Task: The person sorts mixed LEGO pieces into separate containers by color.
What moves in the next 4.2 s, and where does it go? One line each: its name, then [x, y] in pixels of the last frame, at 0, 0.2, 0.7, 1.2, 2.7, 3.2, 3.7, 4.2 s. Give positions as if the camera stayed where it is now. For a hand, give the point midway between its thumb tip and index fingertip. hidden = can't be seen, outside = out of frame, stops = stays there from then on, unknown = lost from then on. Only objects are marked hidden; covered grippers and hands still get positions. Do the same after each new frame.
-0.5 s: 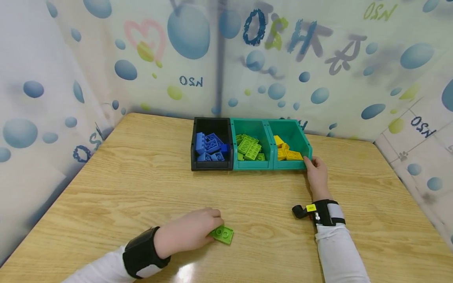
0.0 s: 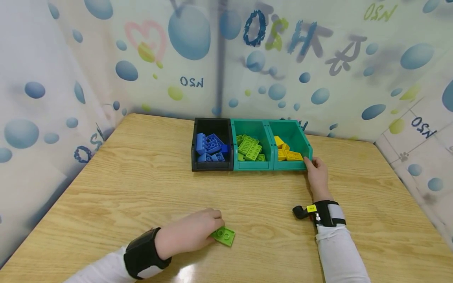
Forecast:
lime green LEGO brick: [224, 236] [224, 236] [227, 228] [245, 173] [255, 145] stops
left hand: [215, 236] [215, 237] [220, 228] [239, 176] [250, 146] [252, 147] [232, 156] [212, 150]

